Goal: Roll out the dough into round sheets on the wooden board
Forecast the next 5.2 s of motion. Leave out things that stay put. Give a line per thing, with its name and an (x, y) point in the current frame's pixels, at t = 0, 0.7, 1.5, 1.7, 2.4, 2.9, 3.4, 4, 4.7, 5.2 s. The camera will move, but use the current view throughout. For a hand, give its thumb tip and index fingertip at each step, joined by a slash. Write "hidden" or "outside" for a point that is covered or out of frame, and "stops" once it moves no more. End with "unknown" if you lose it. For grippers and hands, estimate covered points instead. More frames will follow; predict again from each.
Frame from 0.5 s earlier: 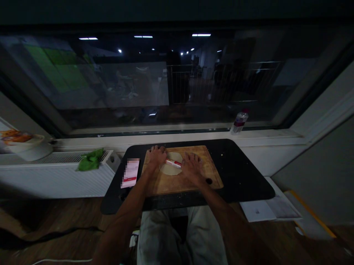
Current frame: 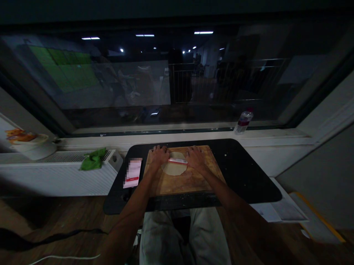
wooden rolling pin with red and white label: (178, 160) (178, 162) (178, 162) (177, 162) (175, 162) (175, 165) (175, 169) (177, 166) (174, 161) (174, 159)
left hand: (167, 150)/(166, 150) (165, 154)/(167, 152) (158, 157)/(160, 159) (157, 157)/(160, 159) (155, 160)/(157, 159) (157, 165)/(158, 162) (160, 163)/(161, 162) (165, 162)/(162, 162) (164, 149)/(160, 153) (165, 146)/(161, 150)
right hand: (187, 151)/(187, 150) (188, 152)/(189, 152) (198, 154)/(198, 154) (196, 155)/(196, 155) (192, 155)/(190, 155) (194, 158)/(192, 155) (189, 161)/(186, 160) (185, 157)/(187, 159) (181, 151)/(184, 154) (180, 148)/(183, 151)

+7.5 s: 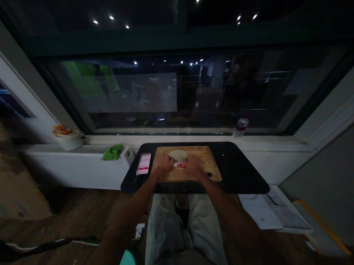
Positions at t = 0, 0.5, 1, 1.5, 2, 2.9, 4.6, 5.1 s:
wooden rolling pin with red and white label: (178, 166) (178, 163) (179, 161) stops
left hand: (175, 162)/(171, 160) (173, 158)/(169, 158) (172, 152)/(169, 154) (170, 146)/(168, 151) (172, 147)/(168, 150) unknown
right hand: (185, 158)/(188, 161) (184, 156)/(187, 158) (183, 153)/(187, 155) (183, 148)/(185, 151) (183, 147)/(185, 149) (185, 155)/(187, 149) (184, 147)/(186, 145) (184, 149)/(187, 147)

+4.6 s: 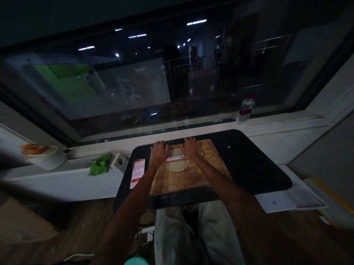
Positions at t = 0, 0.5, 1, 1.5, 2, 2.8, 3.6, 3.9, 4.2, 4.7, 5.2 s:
wooden rolling pin with red and white label: (175, 158) (176, 160) (178, 161) (178, 164) (179, 166) (179, 167) (179, 171) (179, 173) (179, 174) (179, 169) (179, 165)
right hand: (181, 144)/(184, 142) (182, 146)/(185, 143) (184, 153)/(184, 148) (184, 154)/(185, 152) (185, 157)/(187, 155) (186, 160)/(188, 157) (187, 167)/(188, 164) (188, 172)/(188, 165) (188, 174)/(188, 163) (186, 166)/(186, 157) (184, 155)/(185, 150)

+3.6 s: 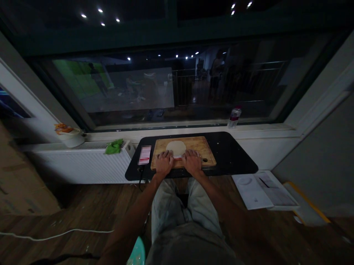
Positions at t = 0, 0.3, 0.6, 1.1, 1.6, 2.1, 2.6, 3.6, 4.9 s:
wooden rolling pin with red and white label: (178, 158) (178, 159) (178, 159) (178, 156) (178, 154) (177, 149) (177, 147) (177, 150) (177, 150)
left hand: (171, 156)/(172, 152) (171, 158)/(173, 154) (171, 159)/(172, 154) (171, 155)/(172, 150) (172, 154)/(174, 147) (171, 140)/(171, 138) (170, 134)/(169, 132) (172, 140)/(170, 138) (168, 143)/(167, 137)
right hand: (184, 154)/(185, 153) (185, 158)/(185, 154) (184, 159)/(185, 152) (183, 153)/(184, 148) (183, 146)/(184, 143) (180, 138)/(184, 137) (183, 131)/(184, 134) unknown

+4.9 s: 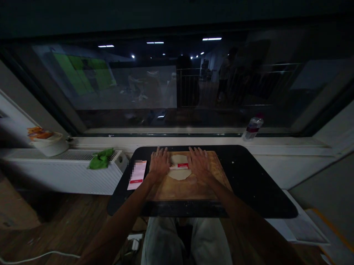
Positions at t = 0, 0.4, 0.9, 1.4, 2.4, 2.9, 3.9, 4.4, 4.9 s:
wooden rolling pin with red and white label: (179, 166) (177, 160) (177, 163) (180, 167) (179, 161) (178, 159) (180, 162) (179, 159) (178, 157)
left hand: (168, 156)/(167, 148) (167, 144)/(166, 138) (168, 152)/(165, 147) (169, 162)/(168, 155) (169, 150)/(168, 150) (169, 142)/(169, 144) (172, 154)/(171, 155) (171, 146)/(171, 148) (171, 142)/(170, 144)
right hand: (189, 155)/(190, 147) (186, 143)/(188, 139) (186, 151)/(188, 143) (191, 160)/(191, 149) (187, 149)/(189, 144) (188, 142)/(188, 141) (187, 153)/(189, 152) (185, 145)/(188, 147) (184, 141)/(187, 144)

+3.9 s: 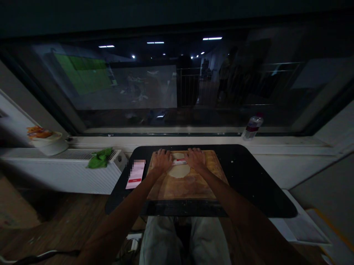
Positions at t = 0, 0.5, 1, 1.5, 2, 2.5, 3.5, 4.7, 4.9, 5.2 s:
wooden rolling pin with red and white label: (179, 162) (178, 159) (177, 157) (178, 158) (179, 158) (177, 155) stops
left hand: (171, 154)/(170, 155) (170, 146)/(170, 148) (170, 142)/(170, 145) (172, 149)/(170, 150) (173, 147)/(170, 151) (175, 142)/(169, 147) (173, 145)/(170, 149) (171, 149)/(170, 149) (171, 147)/(170, 149) (173, 143)/(169, 146)
right hand: (186, 153)/(189, 152) (184, 145)/(187, 147) (183, 141)/(187, 144) (183, 147)/(187, 148) (183, 146)/(188, 149) unknown

